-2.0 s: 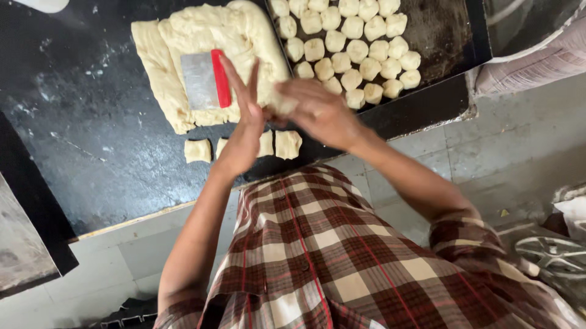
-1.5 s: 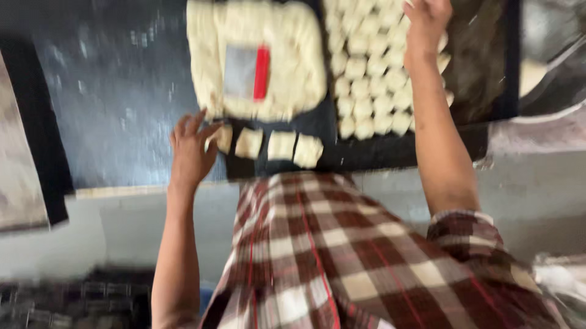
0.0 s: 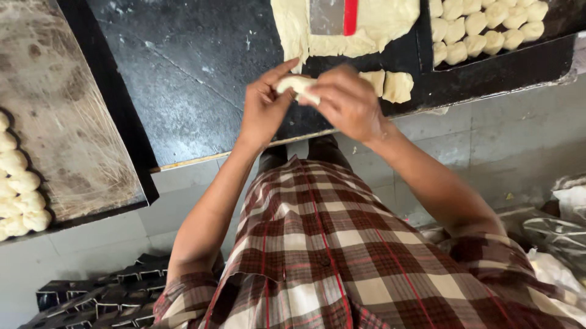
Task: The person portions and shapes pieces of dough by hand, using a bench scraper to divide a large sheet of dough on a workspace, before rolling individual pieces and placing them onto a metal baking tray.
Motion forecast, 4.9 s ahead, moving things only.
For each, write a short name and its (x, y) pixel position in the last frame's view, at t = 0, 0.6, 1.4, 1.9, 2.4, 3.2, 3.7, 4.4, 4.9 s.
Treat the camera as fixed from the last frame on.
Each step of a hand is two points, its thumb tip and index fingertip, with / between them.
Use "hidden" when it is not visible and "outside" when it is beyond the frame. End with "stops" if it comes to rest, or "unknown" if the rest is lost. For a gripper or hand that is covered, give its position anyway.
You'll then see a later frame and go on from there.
small dough piece: (299, 87) (326, 79) (369, 75) (503, 48) stops
small dough piece: (441, 57) (441, 57) (441, 57) (347, 104) (256, 79) (255, 95) (295, 77) (341, 74) (495, 41)
small dough piece: (372, 82) (372, 82) (372, 82) (372, 82) (372, 82) (372, 82) (372, 82) (372, 82) (317, 118)
left hand: (299, 88)/(294, 49) (337, 93)/(332, 73) (422, 73)/(411, 39) (356, 110)/(365, 84) (248, 79)/(252, 74) (254, 103)/(252, 84) (296, 83)/(293, 70) (354, 81)/(361, 58) (358, 108)/(359, 72)
right hand: (303, 93)/(306, 83) (344, 75)/(338, 67) (400, 116)/(417, 84) (580, 39)/(585, 18) (287, 82)/(280, 66) (260, 98)/(255, 80) (309, 81)/(309, 66) (366, 66)/(366, 32) (544, 31)/(541, 31)

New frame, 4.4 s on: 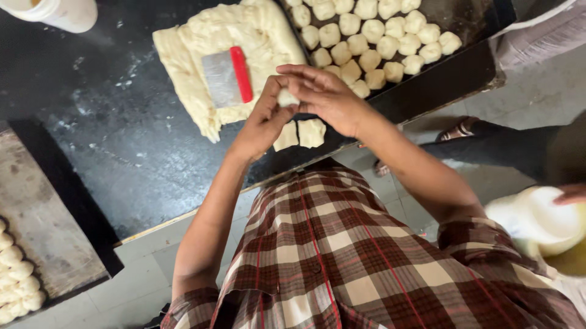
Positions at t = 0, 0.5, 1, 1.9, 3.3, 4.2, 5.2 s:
small dough piece: (287, 97) (447, 22) (420, 17) stops
small dough piece: (286, 136) (292, 138) (268, 117) (125, 121) hidden hidden hidden
small dough piece: (311, 133) (311, 133) (311, 133) (311, 133) (291, 149) (204, 128) (200, 117)
left hand: (292, 103)/(293, 81) (310, 124)/(300, 92) (268, 139)/(257, 122) (130, 134)/(116, 120) (292, 150)/(287, 127) (201, 147)/(195, 126) (187, 126)/(184, 110)
right hand: (295, 88)/(288, 58) (486, 2)/(485, 3) (285, 108)/(275, 94) (187, 170)/(174, 148) (432, 21)/(436, 32) (215, 133)/(199, 120) (205, 136)/(195, 118)

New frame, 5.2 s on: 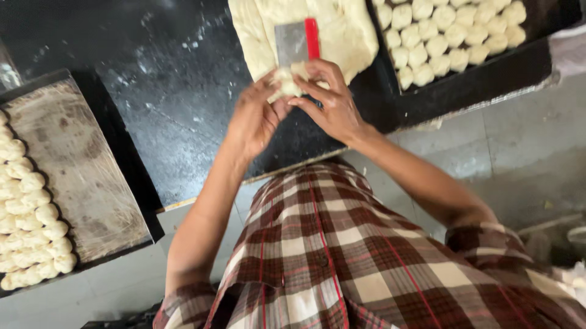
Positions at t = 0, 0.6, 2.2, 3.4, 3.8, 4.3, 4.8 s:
bench scraper with red handle: (297, 43) (297, 43) (297, 43) (297, 43) (297, 43) (324, 41) (351, 40)
small dough piece: (291, 81) (287, 69) hidden hidden hidden hidden hidden
left hand: (279, 88)/(277, 71) (287, 74)/(286, 50) (239, 126)/(253, 114) (314, 106)/(316, 95) (282, 122)/(280, 92) (293, 126)/(287, 104) (282, 121)/(280, 112)
right hand: (299, 101)/(296, 79) (310, 97)/(309, 76) unknown

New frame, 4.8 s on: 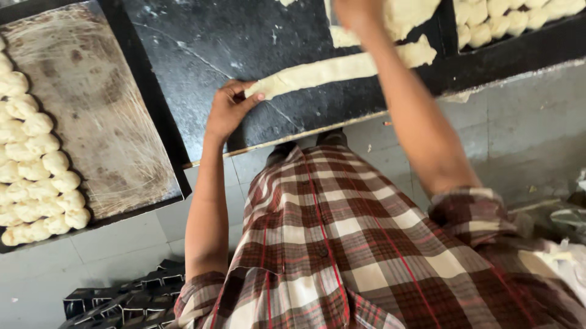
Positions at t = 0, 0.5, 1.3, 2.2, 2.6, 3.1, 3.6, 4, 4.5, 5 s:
bench scraper with red handle: (337, 11) (309, 41) (362, 67) outside (327, 18) (327, 18) (327, 18) (327, 18) (302, 52) (316, 66)
long dough strip: (339, 69) (359, 72) hidden hidden hidden hidden hidden hidden hidden hidden
small dough piece: hidden (262, 92) (261, 45) (345, 40) (327, 45) (283, 52) (291, 34) (321, 40) outside hidden
left hand: (260, 95)/(258, 85) (257, 100)/(255, 94) (260, 60)/(251, 30) (350, 52)/(338, 5) (320, 52)/(328, 27) (279, 51)/(274, 38) (288, 40)/(285, 13) (311, 64)/(332, 30) (319, 25)/outside (308, 48)/(301, 51)
right hand: (324, 10)/outside (305, 48)/(312, 24) (374, 48)/(394, 25) (405, 16)/outside (335, 67)/(329, 42) (307, 89)/(306, 80) (302, 60)/(297, 49) (322, 49)/(325, 15) outside outside

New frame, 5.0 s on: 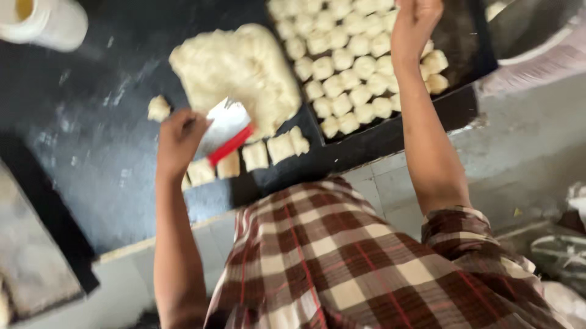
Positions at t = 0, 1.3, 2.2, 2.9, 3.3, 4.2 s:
bench scraper with red handle: (225, 130) (192, 78) stops
small dough piece: (185, 181) (68, 189) (113, 151) (209, 106) (260, 68) (231, 15)
small dough piece: (201, 171) (201, 171) (201, 171) (201, 171) (201, 171) (147, 167)
left hand: (210, 119)/(206, 122) (114, 176)/(114, 159) (147, 145)/(145, 123) (210, 108)/(216, 76) (242, 78)/(255, 53) (167, 168)/(153, 163)
right hand: outside (131, 188)/(106, 179) (174, 167)/(159, 158) (232, 130)/(224, 103) (283, 64)/(281, 40) outside

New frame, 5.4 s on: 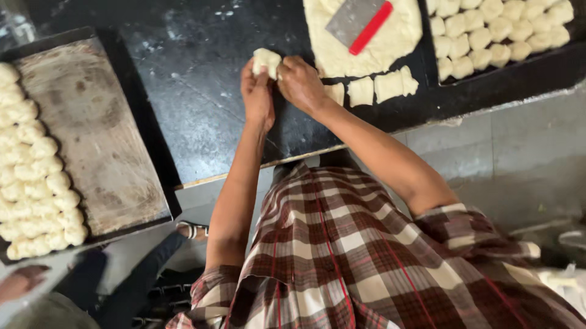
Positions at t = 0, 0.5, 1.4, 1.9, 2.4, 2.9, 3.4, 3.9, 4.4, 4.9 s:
small dough piece: (266, 62) (335, 82) (410, 71) (444, 55) (429, 13) (489, 24) hidden hidden hidden hidden
small dough piece: (334, 94) (334, 94) (334, 94) (334, 94) (334, 94) (334, 94) (334, 94) (341, 85) (341, 55) (238, 49)
ragged dough scrap: (275, 67) (275, 67) (275, 67) (275, 67) (275, 67) (275, 67) (275, 67) (275, 67) (275, 67) (258, 71)
left hand: (261, 66)/(258, 54) (330, 89)/(333, 48) (389, 87)/(388, 65) (421, 69)/(418, 37) (396, 22)/outside (472, 34)/outside (452, 3)/outside (350, 86)/(344, 77) (344, 62)/(344, 42) (238, 49)/(232, 35)
right hand: (282, 89)/(277, 77) (336, 82)/(340, 61) (420, 90)/(419, 60) (420, 87)/(426, 69) (413, 68)/(424, 39) (488, 33)/outside unknown

